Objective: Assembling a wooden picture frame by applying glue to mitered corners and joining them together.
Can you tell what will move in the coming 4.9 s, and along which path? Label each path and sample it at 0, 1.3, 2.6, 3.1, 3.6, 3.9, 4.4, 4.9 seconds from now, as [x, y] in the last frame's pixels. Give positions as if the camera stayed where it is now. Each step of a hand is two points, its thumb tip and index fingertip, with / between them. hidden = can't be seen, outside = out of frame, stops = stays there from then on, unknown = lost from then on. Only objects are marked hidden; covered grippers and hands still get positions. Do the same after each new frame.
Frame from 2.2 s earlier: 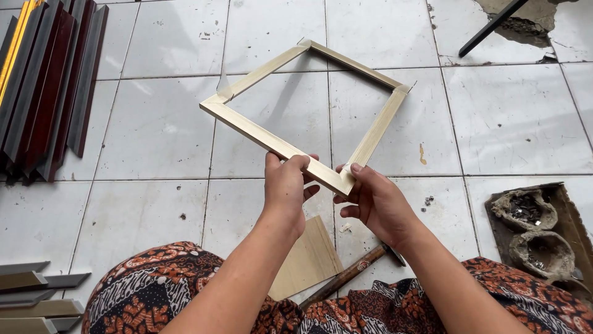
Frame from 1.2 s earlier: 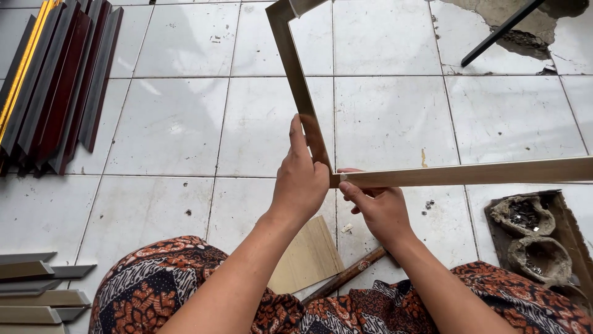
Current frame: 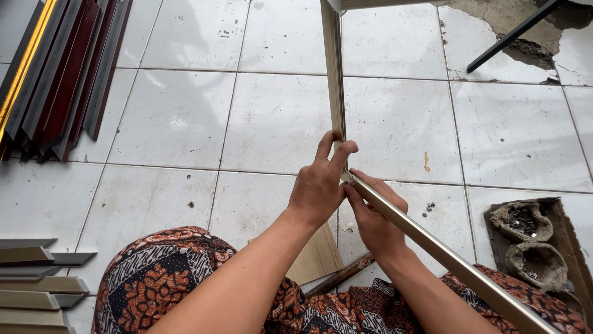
wooden picture frame: [454, 121] [462, 147] [465, 158] [465, 158] [464, 158] [462, 158] [453, 140] [444, 129]
left hand: [338, 180]/[354, 148] [334, 178]/[355, 162] [336, 178]/[361, 165] [336, 178]/[360, 164] [336, 178]/[359, 164] [336, 178]/[359, 164] [330, 175]/[343, 154] [326, 174]/[335, 148]
right hand: [347, 184]/[352, 168] [376, 198]/[371, 193] [364, 194]/[366, 185] [364, 192]/[365, 188] [364, 191]/[365, 188] [365, 191]/[366, 187] [378, 192]/[377, 176] [421, 190]/[412, 161]

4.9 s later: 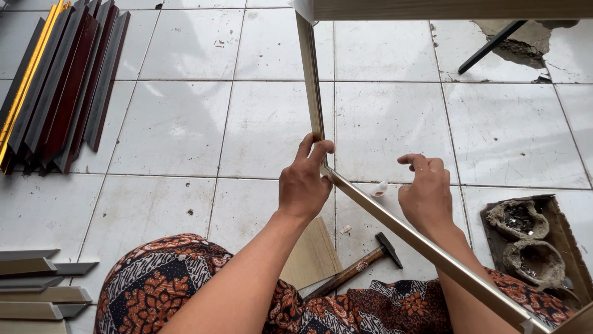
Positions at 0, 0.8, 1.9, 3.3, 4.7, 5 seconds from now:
wooden picture frame: [435, 130] [437, 72] [408, 97] stops
left hand: [323, 177]/[330, 152] [341, 141]/[314, 128] [325, 144]/[328, 148] stops
right hand: [416, 190]/[406, 162] [401, 159]/[385, 164] [400, 155]/[404, 169] [401, 156]/[404, 168] [402, 155]/[407, 167] [402, 155]/[399, 165]

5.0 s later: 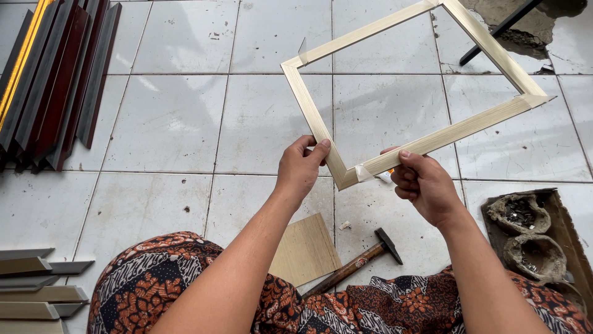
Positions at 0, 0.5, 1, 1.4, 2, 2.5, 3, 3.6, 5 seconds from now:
wooden picture frame: [410, 88] [411, 87] [410, 87] [411, 85] [437, 71] [412, 71] [316, 57] [262, 65] [271, 87]
small white glue bottle: [385, 175] [385, 175] [385, 175] [385, 175] hidden hidden [383, 180] [380, 176] [359, 183]
left hand: [325, 143]/[325, 145] [326, 143]/[326, 145] [325, 143]/[324, 144] [325, 142]/[324, 143] [351, 163]/[336, 129] [346, 178]/[354, 148] [324, 150]/[320, 125] [300, 151]/[288, 132] [304, 154]/[287, 140]
right hand: [401, 152]/[397, 161] [402, 151]/[401, 163] [401, 152]/[401, 162] [402, 152]/[399, 161] [388, 155]/[378, 157] [357, 166]/[356, 166] [389, 176]/[384, 171] [378, 182]/[384, 177] [351, 189]/[353, 186]

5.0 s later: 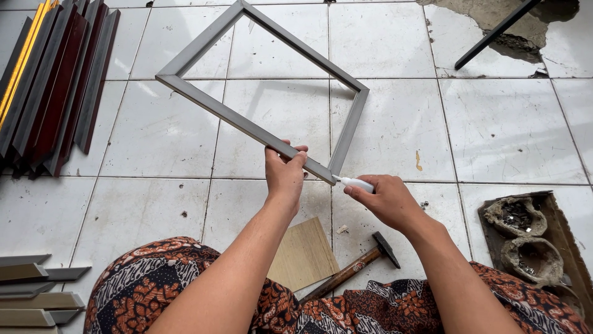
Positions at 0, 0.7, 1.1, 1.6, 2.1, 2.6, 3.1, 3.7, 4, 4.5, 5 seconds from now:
wooden picture frame: [269, 90] [270, 88] [269, 89] [269, 88] [269, 88] [268, 87] [268, 92] [270, 94] [271, 98] [284, 102] [287, 91]
small white glue bottle: [358, 185] [358, 185] [358, 185] [359, 184] [358, 185] [358, 184] [382, 176] [381, 186] stops
right hand: [350, 191]/[352, 187] [349, 191]/[350, 187] [350, 189]/[351, 188] [350, 190]/[352, 188] [351, 189]/[351, 187] [351, 189]/[351, 186] [380, 189]/[378, 174] [378, 156]/[376, 160] [346, 206]/[339, 179] [343, 200]/[334, 176] [350, 179]/[347, 186]

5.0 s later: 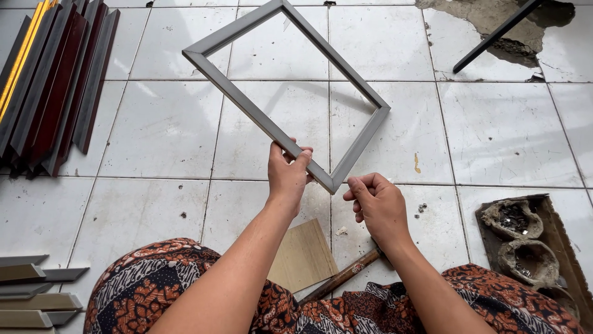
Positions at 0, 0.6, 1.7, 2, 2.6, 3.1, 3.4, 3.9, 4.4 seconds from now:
wooden picture frame: [289, 93] [352, 71] [388, 117] [412, 125] [331, 123] [364, 125] [375, 116] [315, 106] [352, 112]
left hand: [307, 152]/[293, 140] [361, 164]/[352, 152] [284, 138]/[309, 145] [343, 184]/[340, 165] [255, 135]/[281, 130] [279, 143]/[298, 140] [372, 165]/[368, 152] [298, 137]/[301, 139] [290, 122]/[309, 138]
right hand: [351, 181]/[348, 188] [345, 178]/[354, 161] [428, 152]/[412, 141] [426, 154]/[412, 145] [354, 185]/[364, 144] [430, 149]/[414, 145] [379, 154]/[363, 155] [373, 159]/[350, 179] [381, 156]/[363, 160]

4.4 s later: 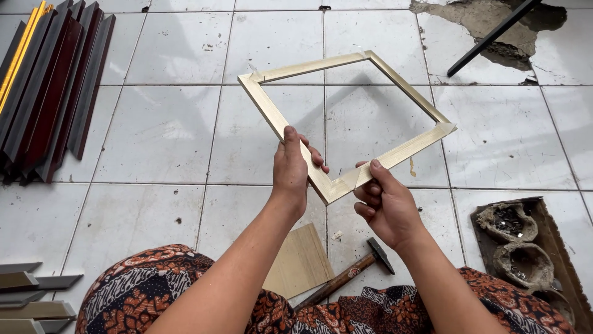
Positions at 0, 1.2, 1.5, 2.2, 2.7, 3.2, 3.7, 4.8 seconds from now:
wooden picture frame: [347, 117] [431, 98] [437, 119] [434, 146] [423, 168] [435, 171] [436, 173] [430, 168]
small white glue bottle: [377, 193] [377, 193] [377, 193] [377, 193] [361, 189] [356, 193] [356, 191] [361, 188]
left hand: [284, 127]/[304, 143] [319, 160]/[290, 99] [330, 189]/[331, 120] [323, 188]/[324, 164] [325, 195]/[335, 172] stops
right hand: [376, 161]/[358, 165] [355, 175]/[352, 160] [338, 189]/[343, 167] [390, 199]/[401, 171] [353, 194]/[352, 196] [347, 202]/[351, 194] [346, 198]/[352, 192] [348, 191]/[354, 195]

